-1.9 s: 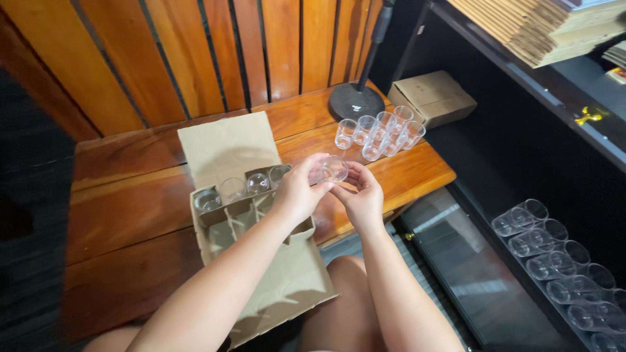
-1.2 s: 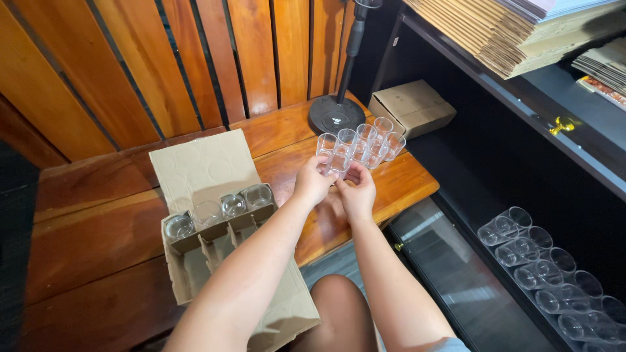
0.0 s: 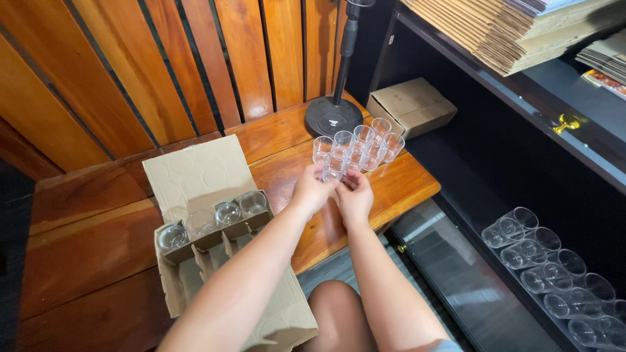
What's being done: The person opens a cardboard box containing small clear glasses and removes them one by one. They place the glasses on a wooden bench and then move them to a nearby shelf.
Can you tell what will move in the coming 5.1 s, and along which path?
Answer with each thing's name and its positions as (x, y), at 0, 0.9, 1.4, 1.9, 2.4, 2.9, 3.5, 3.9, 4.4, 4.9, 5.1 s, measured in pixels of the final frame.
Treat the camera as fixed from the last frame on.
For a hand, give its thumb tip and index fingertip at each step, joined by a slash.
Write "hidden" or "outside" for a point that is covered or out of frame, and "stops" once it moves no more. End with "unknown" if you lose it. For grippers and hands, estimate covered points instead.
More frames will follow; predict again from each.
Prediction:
small clear glass: (252, 203) (252, 203) (253, 203) (255, 204) (256, 204) (256, 202) (259, 192) (303, 184) (372, 186) (397, 178) (398, 172)
left hand: (339, 180)/(323, 167) (236, 206)/(235, 195) (243, 211)/(239, 195) (246, 213)/(240, 199) (246, 213)/(240, 200) (248, 215)/(240, 201) (253, 207)/(247, 183) (300, 203)/(294, 172) (368, 198)/(364, 173) (396, 189)/(387, 171) (400, 185)/(390, 168)
right hand: (333, 180)/(347, 171) (266, 201)/(267, 188) (256, 208)/(261, 188) (254, 215)/(262, 188) (254, 215)/(262, 187) (256, 217)/(262, 190) (256, 207)/(263, 175) (295, 201)/(310, 166) (362, 201)/(385, 168) (387, 184)/(411, 162) (387, 177)/(412, 158)

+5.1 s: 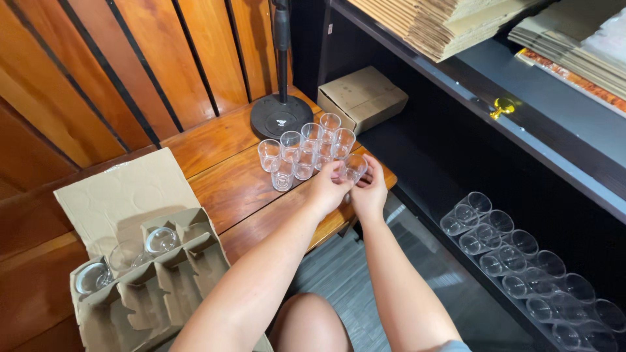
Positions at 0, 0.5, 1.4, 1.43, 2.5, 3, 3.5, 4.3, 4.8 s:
small clear glass: (352, 169) (358, 162) stops
left hand: (354, 184)/(344, 166) (357, 173)/(348, 160) (364, 196)/(351, 173) (363, 199)/(350, 175) (141, 231)/(147, 219) (154, 241)/(154, 226) (153, 251)/(150, 229) (160, 254)/(151, 229) (162, 255)/(155, 228)
right hand: (339, 177)/(363, 155) (344, 169)/(370, 148) (364, 179)/(385, 161) (363, 181)/(383, 164) (182, 242)/(171, 225) (171, 242)/(164, 227) (171, 244)/(168, 226) stops

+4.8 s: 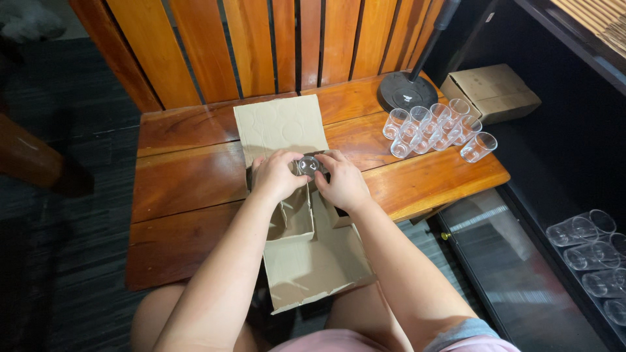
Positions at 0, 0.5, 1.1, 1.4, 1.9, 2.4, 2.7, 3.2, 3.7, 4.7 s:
small clear glass: (307, 166) (311, 162) (347, 144) (388, 156) (439, 170) (456, 159) (460, 153) stops
left hand: (305, 179)/(302, 157) (311, 177)/(306, 152) (347, 138)/(331, 133) (377, 141)/(373, 147) (427, 160)/(417, 158) (444, 169)/(443, 155) (450, 165)/(446, 153) (455, 165)/(448, 151) (456, 160)/(447, 149) (303, 153)/(302, 142)
right hand: (317, 175)/(315, 158) (320, 173)/(318, 153) (341, 168)/(367, 129) (375, 170)/(399, 147) (423, 178)/(452, 167) (444, 164)/(472, 158) (447, 157)/(471, 153) (449, 156)/(473, 153) (448, 158)/(471, 155) (382, 157)/(386, 148)

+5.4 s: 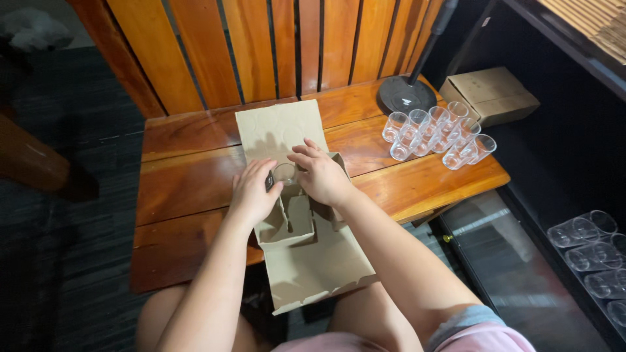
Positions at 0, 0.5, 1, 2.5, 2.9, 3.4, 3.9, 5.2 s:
small clear glass: (286, 175) (286, 175) (286, 174) (287, 171) (285, 149) (361, 142) (422, 166) (449, 154)
left hand: (281, 184)/(277, 163) (282, 183)/(278, 164) (286, 181)/(279, 163) (289, 182)/(278, 164) (292, 162)/(283, 135) (360, 158)/(352, 124) (420, 176)/(405, 155) (441, 167)/(430, 155)
right hand: (301, 175)/(289, 159) (296, 184)/(291, 162) (295, 183)/(292, 161) (293, 185)/(292, 161) (292, 166)/(297, 140) (350, 163)/(368, 132) (406, 176)/(430, 157) (429, 162)/(456, 156)

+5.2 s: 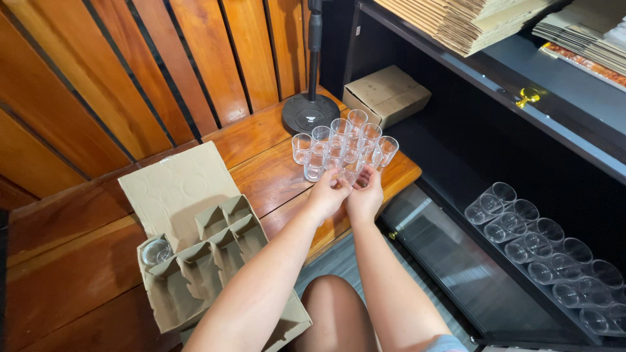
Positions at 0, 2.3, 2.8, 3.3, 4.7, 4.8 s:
small clear glass: (155, 252) (155, 252) (155, 252) (162, 248) (143, 236) (141, 233)
left hand: (350, 181)/(340, 169) outside (137, 281)/(128, 280) (154, 262)/(149, 247) (154, 250)/(134, 226) (156, 244)/(133, 219)
right hand: (338, 178)/(362, 166) (334, 314)/(358, 331) (167, 240)/(153, 235) (169, 248)/(152, 237) (147, 253)/(143, 212) (149, 245)/(145, 201)

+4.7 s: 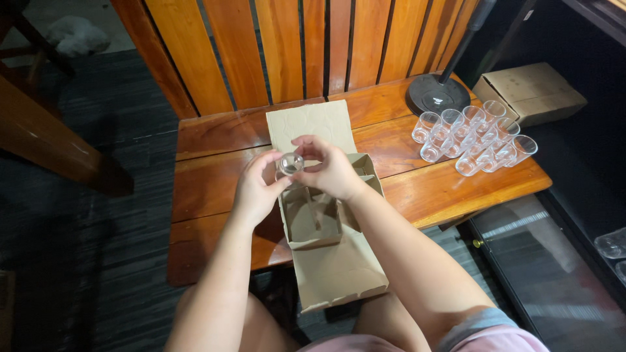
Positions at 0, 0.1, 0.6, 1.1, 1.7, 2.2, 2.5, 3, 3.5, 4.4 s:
small clear glass: (290, 165) (291, 162) (340, 164) (423, 169) (450, 168) stops
left hand: (292, 180)/(282, 155) (298, 174)/(285, 148) (354, 174)/(337, 143) (423, 151)/(394, 146) (454, 184)/(436, 162) (451, 185)/(437, 163) (454, 185)/(437, 162) (461, 205)/(444, 181) (337, 282)/(330, 260) (311, 248)/(303, 224)
right hand: (291, 179)/(295, 145) (297, 173)/(301, 136) (342, 184)/(348, 149) (406, 184)/(432, 162) (437, 176)/(462, 164) (437, 175)/(461, 168) (442, 177)/(461, 166) (446, 175)/(464, 174) (432, 299)/(422, 251) (379, 239)/(383, 212)

